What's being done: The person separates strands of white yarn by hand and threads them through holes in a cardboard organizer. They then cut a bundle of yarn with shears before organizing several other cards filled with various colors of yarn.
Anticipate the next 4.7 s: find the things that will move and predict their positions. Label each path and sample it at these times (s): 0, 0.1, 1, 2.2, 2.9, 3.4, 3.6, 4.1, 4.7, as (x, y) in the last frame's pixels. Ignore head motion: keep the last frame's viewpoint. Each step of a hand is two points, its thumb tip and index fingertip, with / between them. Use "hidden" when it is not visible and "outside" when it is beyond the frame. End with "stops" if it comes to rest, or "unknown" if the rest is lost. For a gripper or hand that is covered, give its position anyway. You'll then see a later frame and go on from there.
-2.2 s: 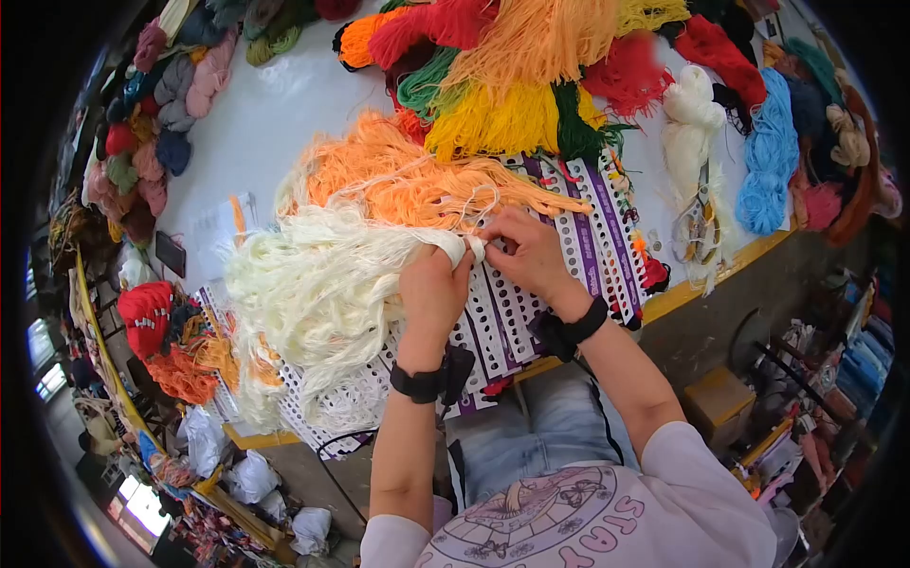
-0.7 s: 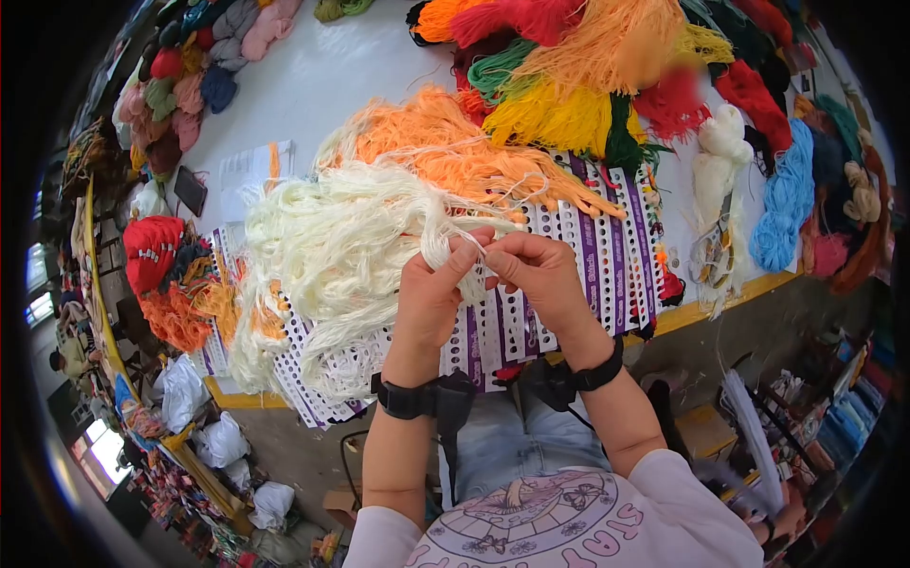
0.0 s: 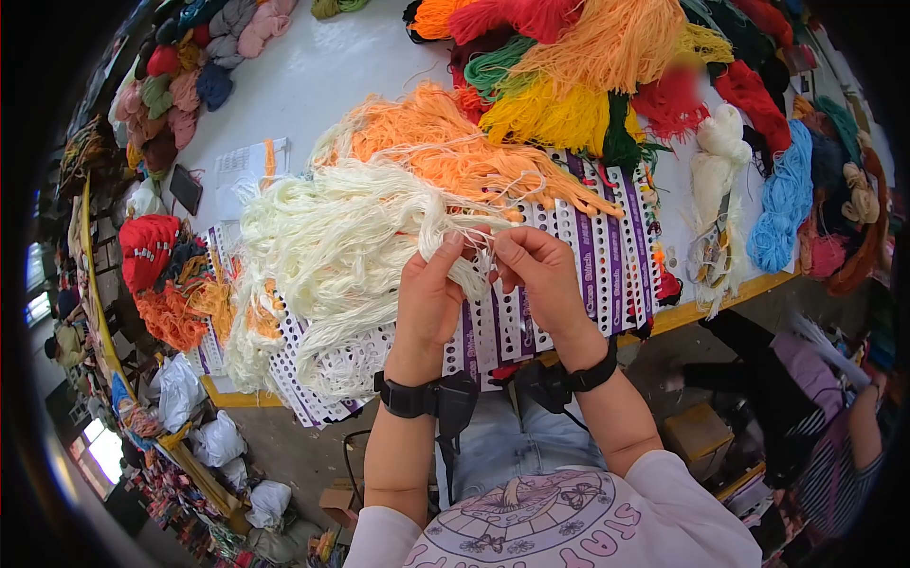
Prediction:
right hand: (502, 240)/(488, 240) (500, 240)/(488, 243) (479, 257)/(472, 256) (486, 247)/(482, 242) (490, 246)/(481, 247) (482, 258)/(479, 248) (489, 248)/(479, 238) (491, 251)/(488, 242) (499, 246)/(486, 240)

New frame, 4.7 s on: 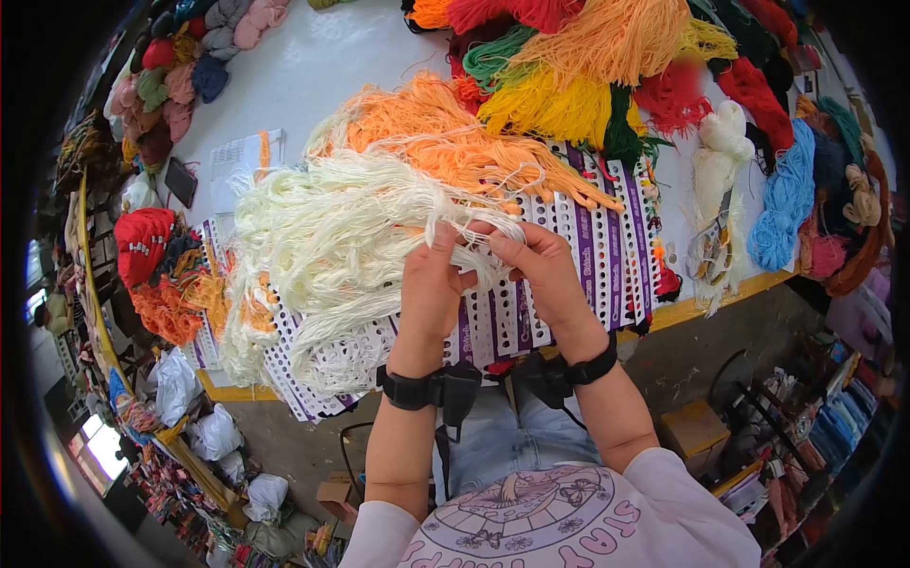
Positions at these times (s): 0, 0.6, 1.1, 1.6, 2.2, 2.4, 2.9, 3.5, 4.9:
bundle of white yarn strands: (441, 223) (447, 227) (447, 226) (448, 225) (445, 222) (443, 226) (308, 278) (186, 345) (504, 195)
thin bunch of white yarn: hidden hidden hidden hidden hidden hidden (671, 231) (810, 313) (561, 196)
left hand: (438, 225)/(474, 229) (461, 234)/(474, 225) (457, 232)/(477, 233) (453, 230)/(479, 228) (450, 226)/(479, 225) (458, 228)/(479, 224) (247, 275)/(244, 272) (125, 332)/(129, 329) (532, 209)/(536, 207)
right hand: (497, 240)/(483, 233) (490, 247)/(484, 239) (489, 249)/(489, 244) (492, 249)/(488, 240) (489, 243)/(481, 233) (493, 238)/(482, 230) (753, 228)/(748, 214) (861, 297)/(859, 286) (556, 201)/(555, 194)

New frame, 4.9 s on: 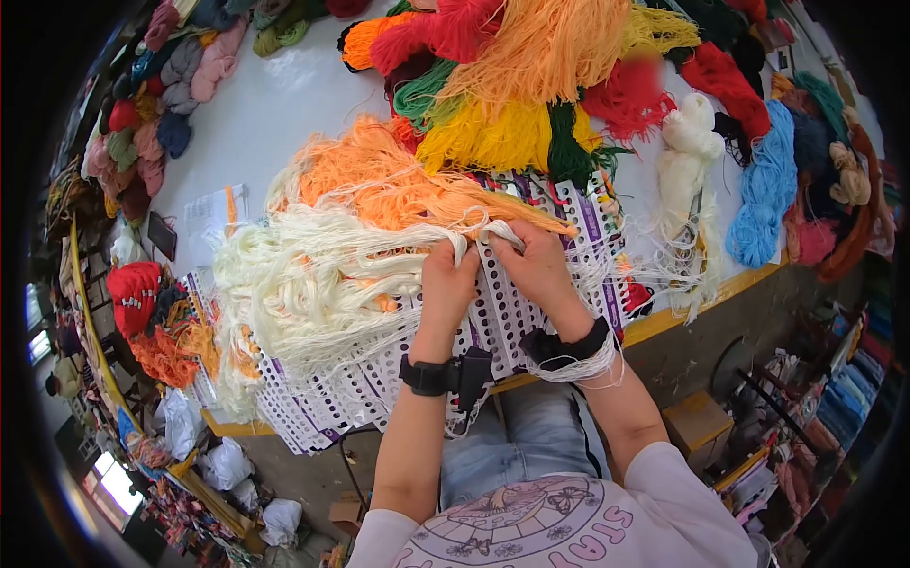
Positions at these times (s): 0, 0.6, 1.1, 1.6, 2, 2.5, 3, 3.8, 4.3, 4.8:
bundle of white yarn strands: (446, 239) (443, 238) (423, 241) (441, 253) (380, 237) (367, 263) (222, 313) (429, 248) (356, 274) (378, 306)
thin bunch of white yarn: (503, 233) (491, 238) (483, 237) (488, 263) (482, 248) (446, 275) (334, 276) (472, 254) (424, 269) (424, 269)
left hand: (475, 249)/(480, 246) (468, 251)/(460, 248) (443, 251)/(441, 250) (493, 290)/(481, 288) (417, 240)/(428, 235) (377, 272)/(399, 278) (179, 279)/(188, 277) (453, 265)/(452, 258) (375, 279)/(383, 276) (339, 279)/(371, 260)
right hand: (497, 240)/(498, 230) (503, 231)/(496, 235) (506, 230)/(500, 232) (494, 256)/(486, 249) (490, 250)/(486, 244) (475, 258)/(478, 254) (485, 248)/(481, 241) (487, 254)/(483, 244) (474, 226)/(483, 210) (722, 250)/(718, 238)

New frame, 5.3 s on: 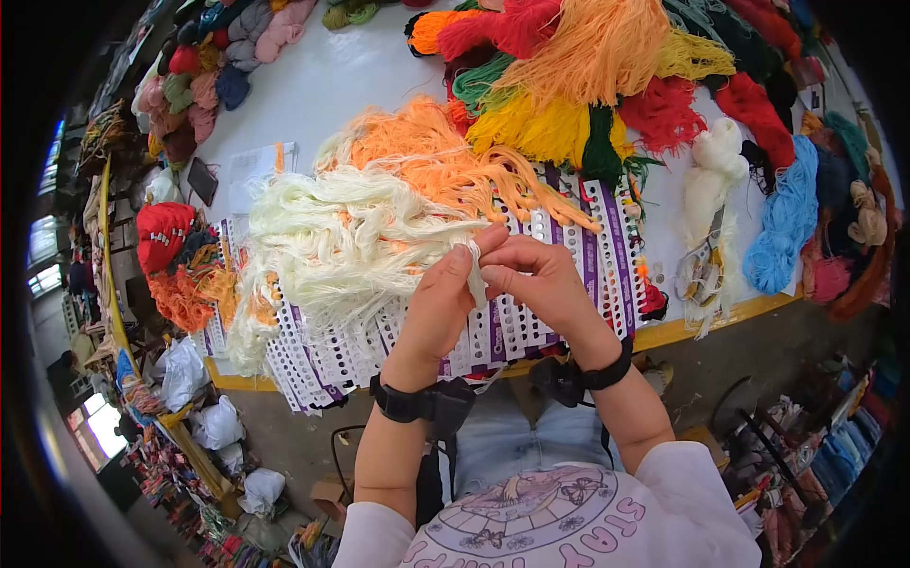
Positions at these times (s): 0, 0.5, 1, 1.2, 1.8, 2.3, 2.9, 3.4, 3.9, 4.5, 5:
bundle of white yarn strands: (469, 253) (448, 256) (445, 257) (444, 257) (458, 269) (460, 267) (469, 266) (461, 250) (464, 259) (470, 255) (468, 245)
left hand: (456, 242)/(493, 231) (454, 252)/(476, 244) (463, 253)/(478, 246) (460, 256)/(476, 248) (440, 248)/(479, 248) (434, 250)/(476, 243) (452, 250)/(494, 244) (476, 254)/(488, 248) (451, 246)/(478, 238) (459, 249)/(491, 239) (474, 253)/(488, 243)
right hand: (492, 274)/(486, 267) (491, 263)/(486, 264) (489, 270)/(486, 270) (492, 271)/(487, 270) (509, 257)/(494, 266) (492, 265)/(486, 269) (491, 272)/(485, 276) (502, 261)/(495, 266) (517, 253)/(502, 256) (496, 266)/(490, 265) (508, 261)/(498, 255)

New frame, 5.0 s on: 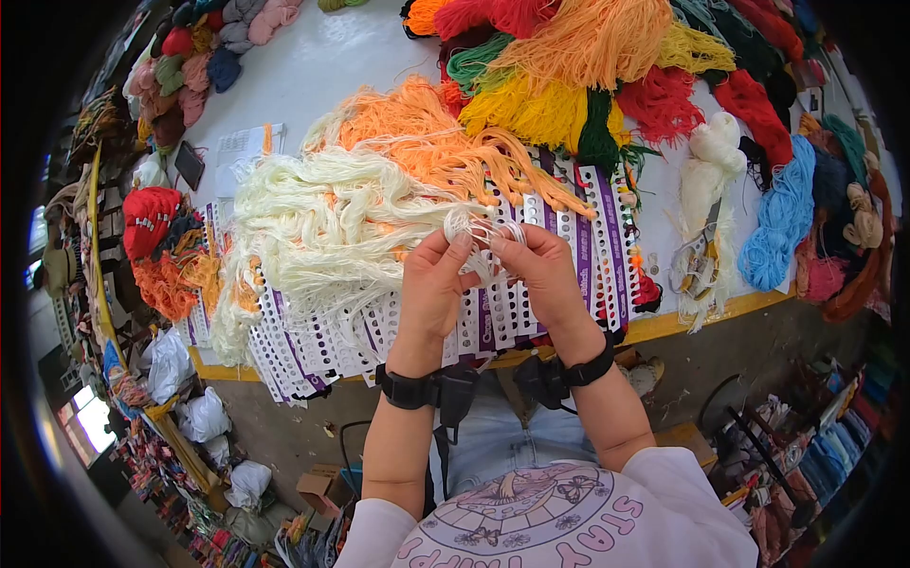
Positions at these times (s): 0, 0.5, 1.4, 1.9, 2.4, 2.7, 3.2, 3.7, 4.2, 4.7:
bundle of white yarn strands: (458, 224) (457, 222) (457, 228) (461, 247) (461, 233) (459, 227) (456, 223) (274, 261) (168, 390) (392, 346)
thin bunch of white yarn: hidden hidden hidden hidden hidden hidden hidden (686, 210) (818, 264) (687, 202)
left hand: (464, 232)/(479, 223) (461, 232)/(477, 222) (457, 232)/(482, 224) (438, 233)/(480, 231) (457, 238)/(474, 235) (451, 238)/(471, 231) (448, 233)/(471, 229) (224, 260)/(224, 265) (140, 341)/(141, 339) (404, 228)/(428, 217)
right hand: (500, 242)/(490, 236) (507, 225)/(491, 241) (488, 243)/(480, 244) (485, 249)/(480, 254) (488, 247)/(479, 244) (489, 241)/(479, 241) (484, 243)/(475, 237) (787, 215)/(778, 199) (866, 284)/(871, 288) (626, 204)/(613, 205)

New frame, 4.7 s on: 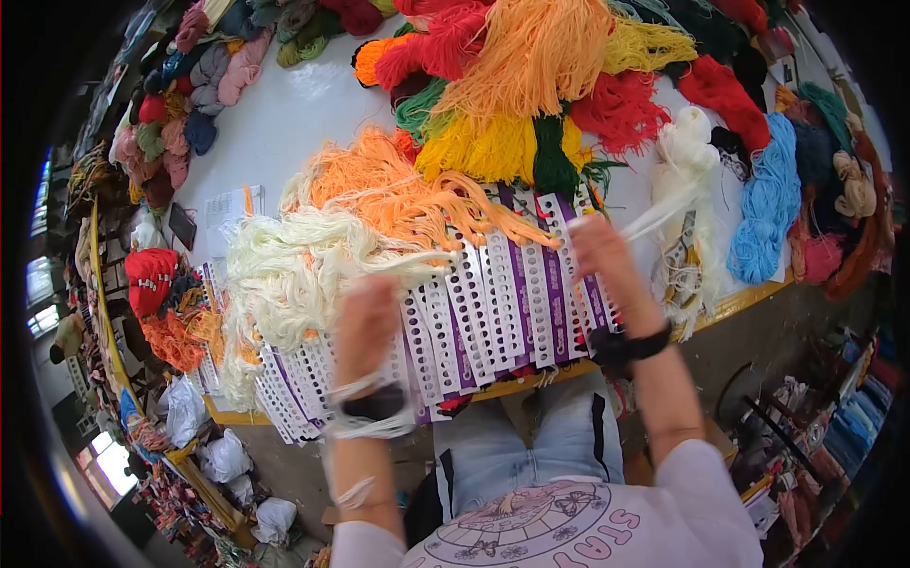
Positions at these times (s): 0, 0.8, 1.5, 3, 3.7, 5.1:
bundle of white yarn strands: (367, 398) (459, 247) (456, 249) (456, 263) (335, 250) (296, 316)
thin bunch of white yarn: (647, 220) (512, 241) (503, 236) (498, 259) (429, 252) (412, 257)
left hand: (365, 291)/(386, 277) (485, 254)/(474, 256) (482, 258)/(487, 257) (499, 299)/(491, 296) (341, 250)/(332, 236) (249, 309)/(271, 295)
right hand: (581, 233)/(570, 234) (510, 250)/(508, 244) (499, 245)/(500, 240) (496, 262)/(492, 251) (491, 245)/(493, 237) (715, 170)/(728, 162)

